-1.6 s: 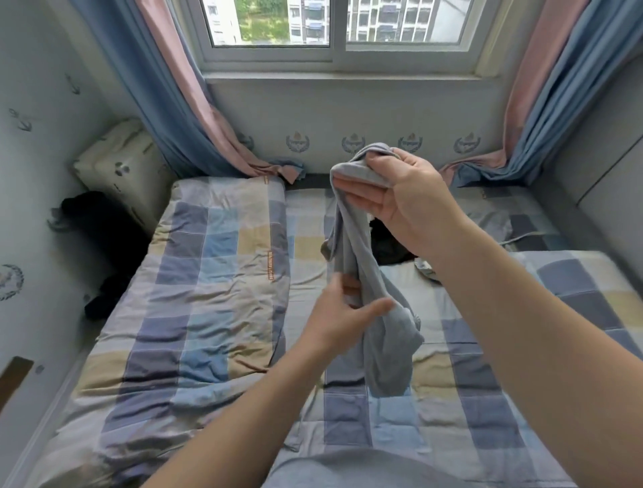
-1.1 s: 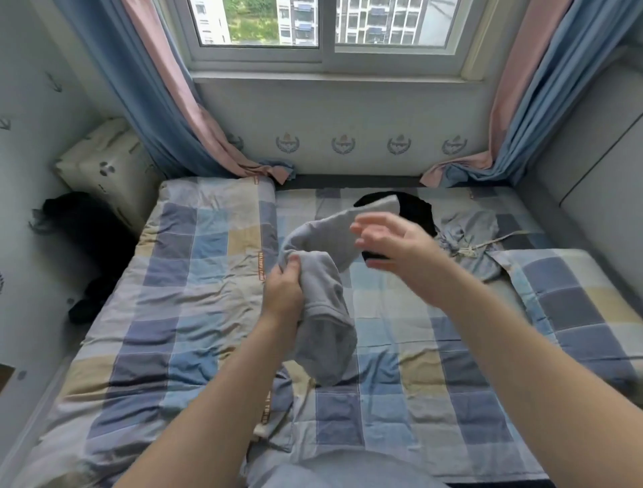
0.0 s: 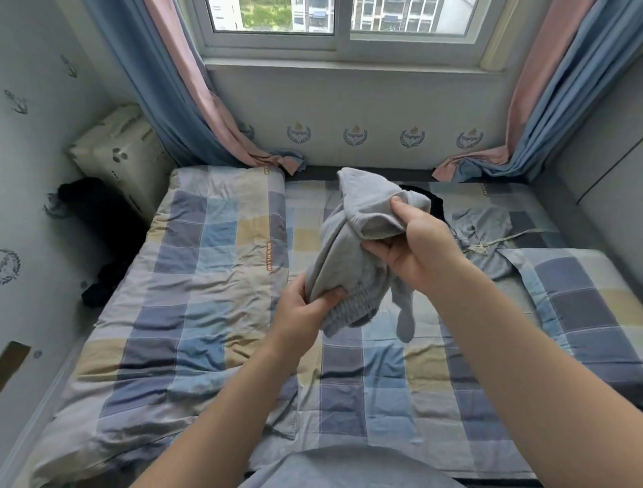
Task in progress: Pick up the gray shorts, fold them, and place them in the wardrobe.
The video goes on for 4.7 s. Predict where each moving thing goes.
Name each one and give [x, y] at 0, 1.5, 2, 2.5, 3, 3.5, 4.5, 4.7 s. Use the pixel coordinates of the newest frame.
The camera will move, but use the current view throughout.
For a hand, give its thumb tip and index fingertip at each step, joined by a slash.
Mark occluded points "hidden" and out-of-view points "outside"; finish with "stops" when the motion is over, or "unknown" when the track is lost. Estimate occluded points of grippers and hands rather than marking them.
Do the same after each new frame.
gray shorts: [357, 252] [365, 287] [323, 337] [273, 349] [305, 353] [335, 326] [289, 358] [282, 361]
left hand: [340, 290]/[333, 275] [341, 321]/[342, 325] [312, 279]/[322, 277] [251, 272]/[270, 281] [278, 286]/[286, 288] [317, 328]/[319, 293] [317, 280]/[326, 276] [288, 282]/[300, 272]
right hand: [387, 197]/[375, 199] [381, 231]/[364, 219] [369, 284]/[370, 253] [320, 284]/[302, 252] [321, 295]/[305, 284] [357, 272]/[348, 264] [306, 317]/[301, 297] [312, 301]/[303, 303]

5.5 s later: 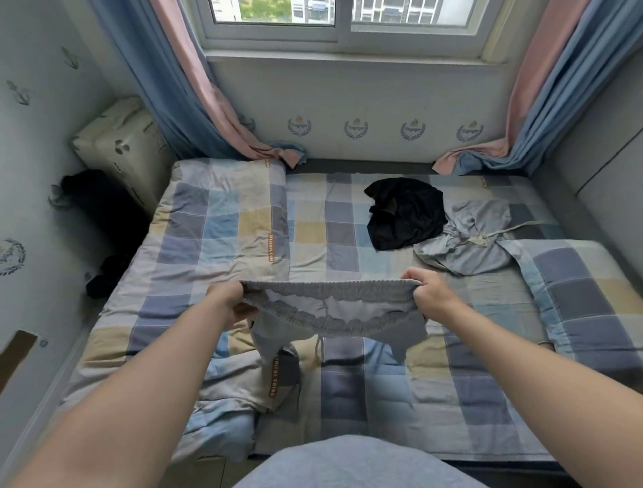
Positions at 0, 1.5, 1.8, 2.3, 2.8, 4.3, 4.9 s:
gray shorts: [334, 320] [336, 228] [323, 243] [336, 245] [345, 235] [384, 330] [377, 391]
left hand: [244, 292]/[251, 287] [246, 191]/[246, 194] [230, 163]/[240, 175] [288, 179]/[298, 176] [346, 190]/[342, 163] [352, 365]/[359, 353] [351, 456]/[352, 451]
right hand: [422, 296]/[405, 294] [444, 169]/[430, 157] [435, 162]/[432, 157] [369, 160]/[375, 158] [375, 161]/[344, 151] [417, 371]/[415, 358] [407, 457]/[408, 449]

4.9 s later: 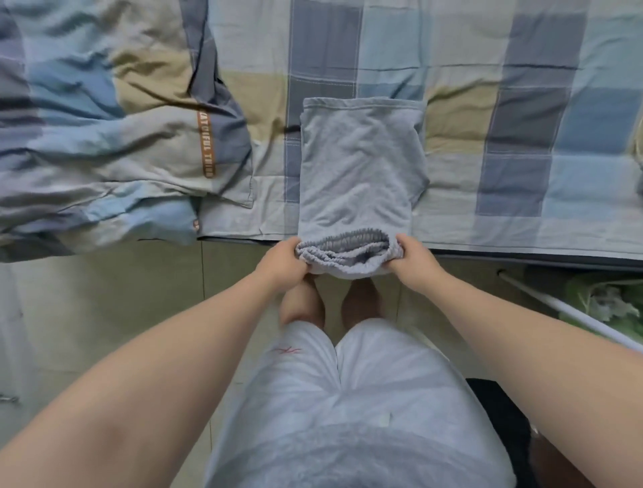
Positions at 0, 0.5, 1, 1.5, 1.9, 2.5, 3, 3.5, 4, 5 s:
gray shorts: [359, 183] [363, 156] [363, 160] [364, 190] [388, 250] outside outside outside outside outside
left hand: [306, 265]/[310, 258] [331, 114]/[319, 104] [334, 152]/[309, 157] [334, 174]/[323, 178] [332, 214]/[324, 213] outside outside outside outside outside
right hand: [383, 265]/[387, 255] [396, 119]/[406, 118] [397, 138]/[416, 147] [396, 186]/[396, 192] [445, 265]/[435, 259] outside outside outside outside outside

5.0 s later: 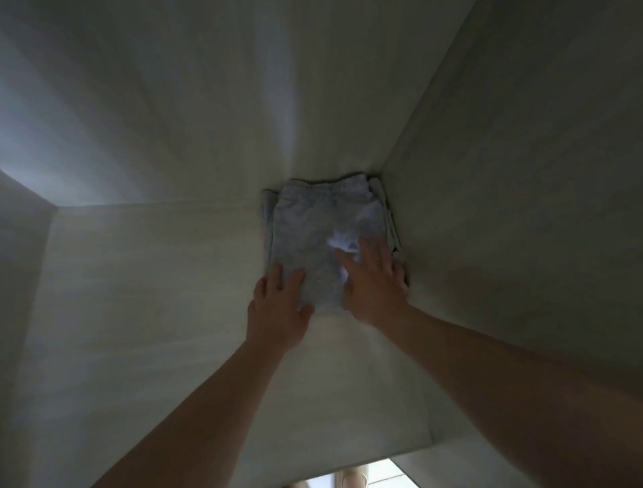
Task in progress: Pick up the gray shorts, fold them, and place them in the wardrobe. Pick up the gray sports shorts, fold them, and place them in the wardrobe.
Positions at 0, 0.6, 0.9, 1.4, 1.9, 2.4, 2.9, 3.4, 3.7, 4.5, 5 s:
gray shorts: [330, 244] [330, 248] [328, 262] [328, 262] [328, 262] hidden hidden hidden hidden hidden hidden
left hand: [311, 305]/[299, 266] [307, 327]/[290, 288] [267, 406]/[229, 347] outside unknown
right hand: [347, 281]/[339, 247] [348, 311]/[348, 272] [312, 403]/[317, 341] outside unknown

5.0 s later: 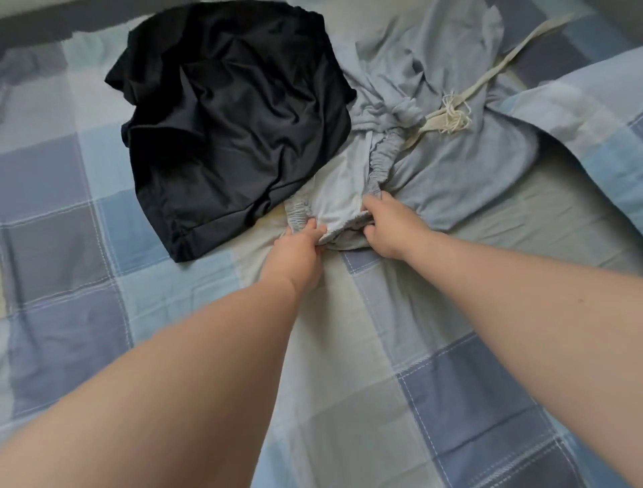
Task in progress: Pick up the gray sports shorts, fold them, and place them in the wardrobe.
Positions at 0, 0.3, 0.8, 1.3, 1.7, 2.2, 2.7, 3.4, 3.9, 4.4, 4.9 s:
gray sports shorts with cream drawstring: [417, 136] [415, 171] [423, 401] [396, 350] [403, 364] outside hidden hidden hidden hidden hidden
left hand: [312, 244]/[324, 223] [327, 289]/[338, 273] outside outside outside outside unknown
right hand: [370, 227]/[365, 216] [394, 319]/[397, 308] outside [289, 411]/[269, 355] [336, 403]/[328, 383] unknown

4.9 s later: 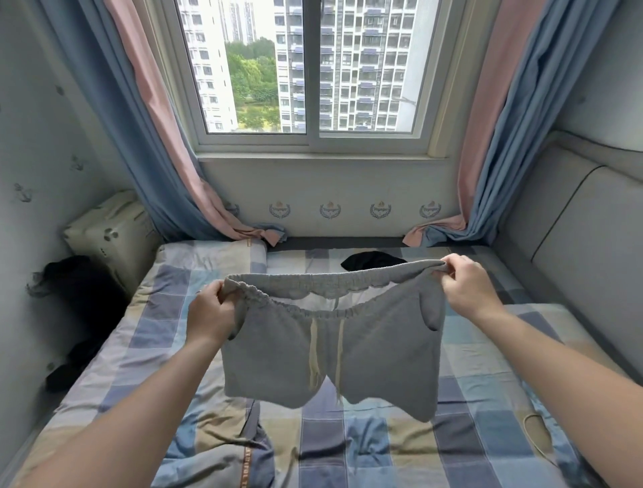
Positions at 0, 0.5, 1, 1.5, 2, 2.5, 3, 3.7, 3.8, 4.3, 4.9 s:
gray sports shorts with cream drawstring: [332, 340] [334, 337] [331, 359] [332, 351] [334, 392] [361, 330] [368, 405] [358, 475] [357, 473] [358, 470] [363, 482]
left hand: [231, 292]/[233, 300] [247, 289]/[258, 294] [330, 282]/[323, 276] [332, 287]/[334, 275] [314, 314]/[315, 301] [332, 301]/[332, 286] [333, 435]/[344, 422] outside outside/[328, 484] [332, 445]/[304, 445] [346, 468]/[335, 471]
right hand: [443, 274]/[437, 273] [419, 255]/[420, 267] [337, 267]/[343, 267] [384, 260]/[389, 244] [367, 328]/[363, 322] [388, 288]/[388, 284] [411, 446]/[402, 429] outside [385, 475]/[391, 479] [380, 438]/[400, 434] [372, 470]/[372, 483]

